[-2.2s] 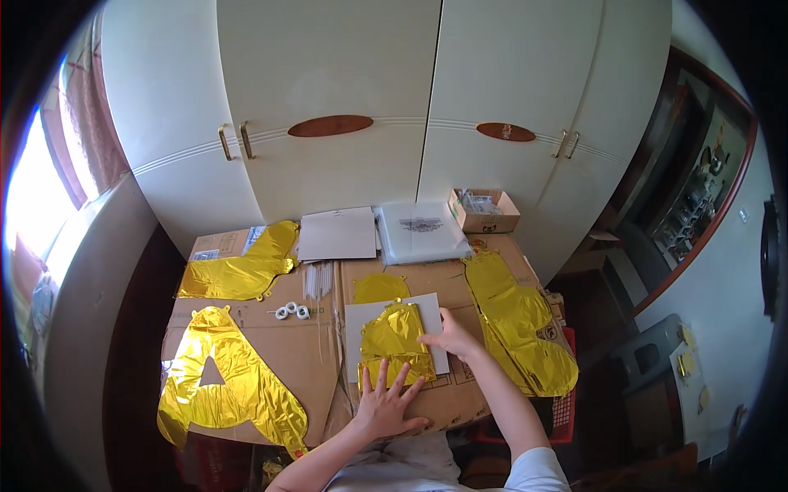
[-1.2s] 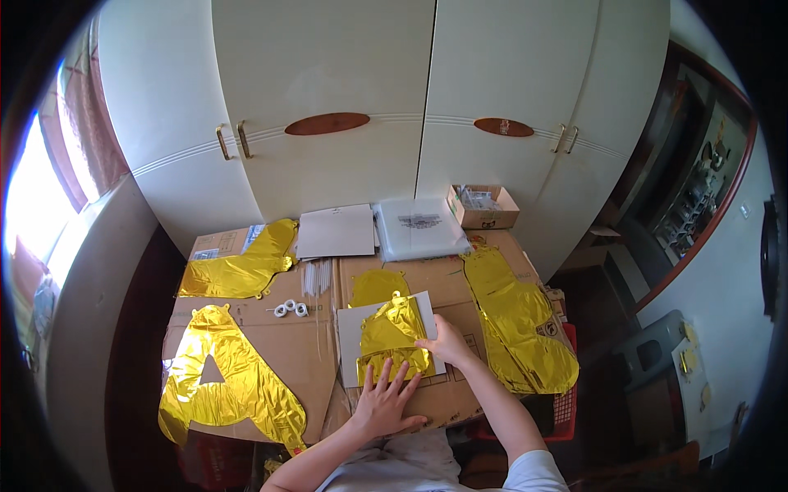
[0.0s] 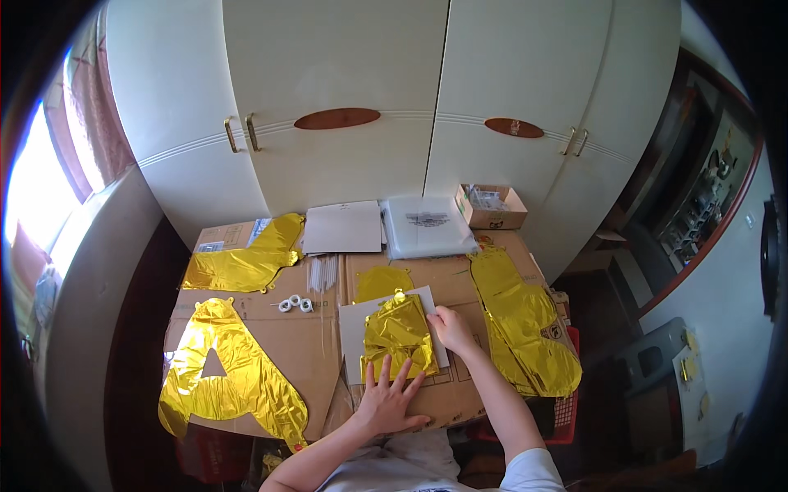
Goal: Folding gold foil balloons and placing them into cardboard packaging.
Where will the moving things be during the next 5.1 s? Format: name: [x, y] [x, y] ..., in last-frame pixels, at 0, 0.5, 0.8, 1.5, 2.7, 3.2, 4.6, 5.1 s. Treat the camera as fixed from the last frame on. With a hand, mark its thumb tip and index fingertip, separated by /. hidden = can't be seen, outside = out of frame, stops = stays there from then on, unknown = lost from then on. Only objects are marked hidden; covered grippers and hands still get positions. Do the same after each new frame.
white cardboard backing card: [393, 335] [473, 270] [469, 303] [473, 291] stops
right hand: [427, 314]/[436, 319] [521, 273]/[517, 272] [509, 301]/[515, 294] [423, 392]/[422, 370] [428, 368]/[440, 369] [441, 358]/[436, 351] [428, 345]/[419, 334] [430, 344]/[418, 314]

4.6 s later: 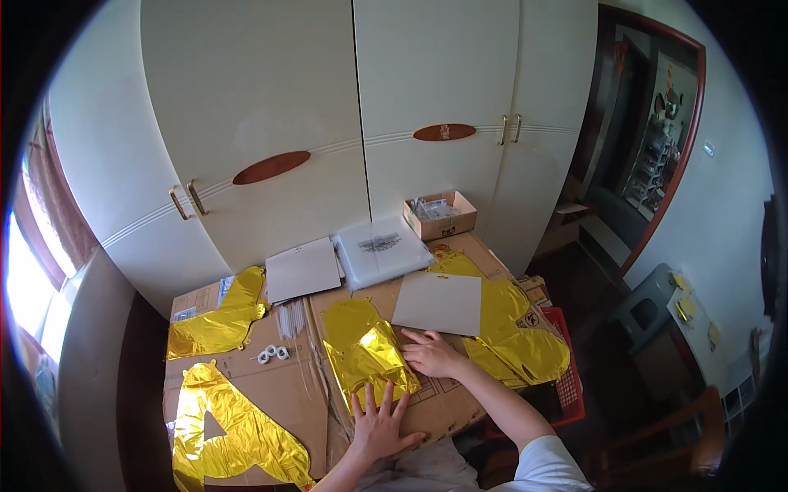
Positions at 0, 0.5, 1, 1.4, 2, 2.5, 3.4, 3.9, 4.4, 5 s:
folded gold foil balloon: [366, 354] [367, 354] [365, 354] [366, 352] [367, 354] [366, 354] [376, 367] stops
right hand: [409, 364]/[398, 355] [411, 362]/[392, 337] [408, 363]/[402, 349] [412, 367]/[411, 361] [407, 360]/[399, 346] [408, 360]/[393, 338] [421, 380]/[415, 369] [425, 388]/[420, 382] [441, 395]/[427, 395] [450, 400]/[431, 404]

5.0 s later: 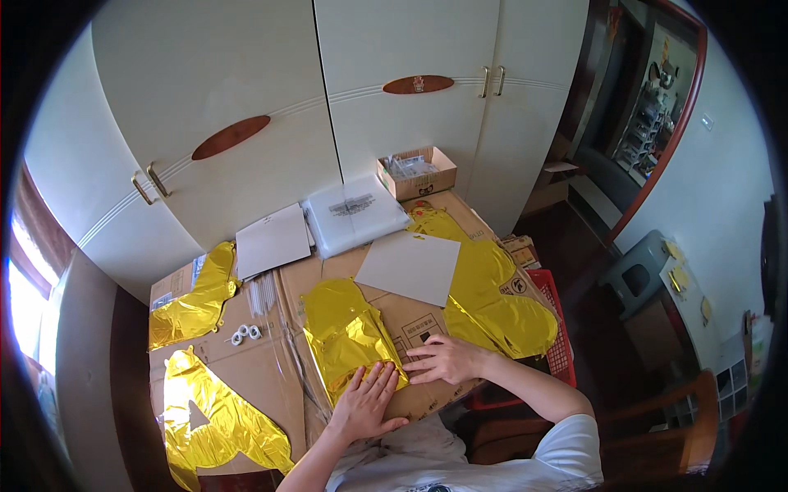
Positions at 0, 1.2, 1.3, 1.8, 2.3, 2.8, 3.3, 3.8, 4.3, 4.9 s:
folded gold foil balloon: [350, 337] [346, 340] [347, 340] [347, 340] [347, 338] [344, 340] [343, 344] [341, 341] [333, 342] [320, 348]
right hand: [431, 375]/[411, 380] [412, 355]/[393, 353] [411, 354]/[393, 351] [405, 346]/[393, 346] [400, 330]/[386, 333] [396, 325]/[383, 326] [370, 325]/[381, 322] [374, 322]/[379, 315] [384, 357]/[375, 335] [362, 359]/[345, 342]

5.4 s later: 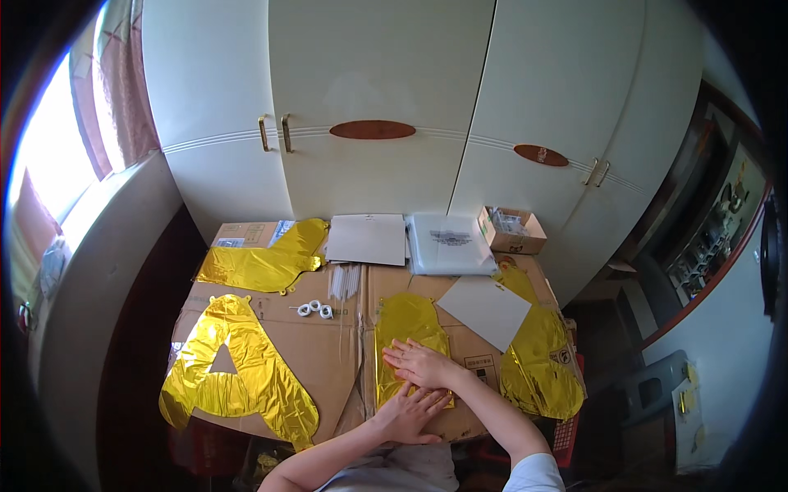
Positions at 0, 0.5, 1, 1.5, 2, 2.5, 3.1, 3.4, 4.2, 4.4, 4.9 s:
white cardboard backing card: [484, 311] [484, 311] [485, 307] [486, 303] [444, 391] [417, 408] [415, 386] [415, 383] [418, 381] [461, 339] [512, 338]
folded gold foil balloon: [411, 348] [410, 347] [418, 355] [432, 362] [446, 340] [446, 340] [446, 340] [446, 340] [446, 340] [446, 340] [446, 360]
left hand: [442, 437]/[448, 392] [441, 439]/[448, 397] [441, 438]/[448, 392] [440, 436]/[442, 396] [383, 396]/[389, 381] [394, 431]/[394, 403] [420, 411]/[429, 387] [424, 413]/[429, 383] [429, 412]/[427, 377] [408, 388]/[402, 354] [408, 371]/[402, 327]
right hand: [397, 373]/[384, 356] [383, 384]/[367, 363] [473, 341]/[469, 305] [480, 322]/[475, 305] [466, 427]/[456, 417] [425, 454]/[418, 442] [430, 429]/[425, 418] [449, 374]/[446, 363] [457, 368]/[464, 343] [508, 344]/[519, 323] [528, 360]/[550, 341]

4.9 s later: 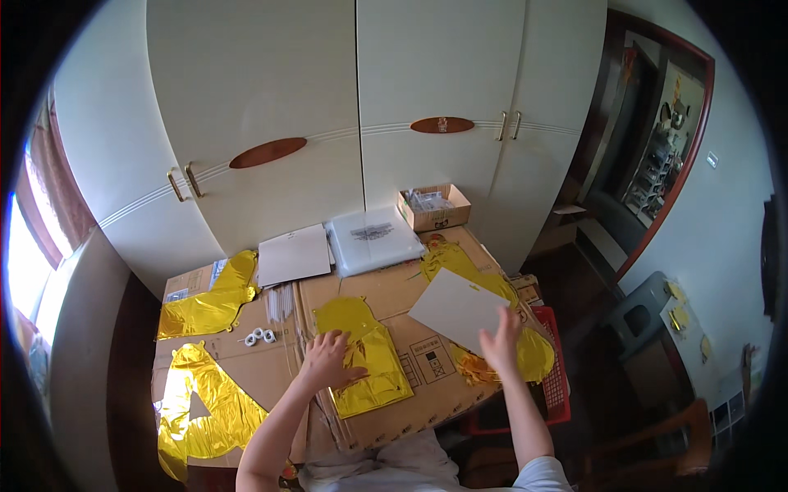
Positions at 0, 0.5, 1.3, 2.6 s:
folded gold foil balloon: [363, 355] [355, 353] [346, 352] [340, 363]
left hand: [363, 371]/[346, 331] [347, 408]/[327, 393] [348, 394]/[326, 366] [344, 413]/[353, 397]
right hand: [482, 330]/[498, 305] [393, 387]/[394, 343] [392, 377]/[398, 358] [406, 399]/[401, 398]

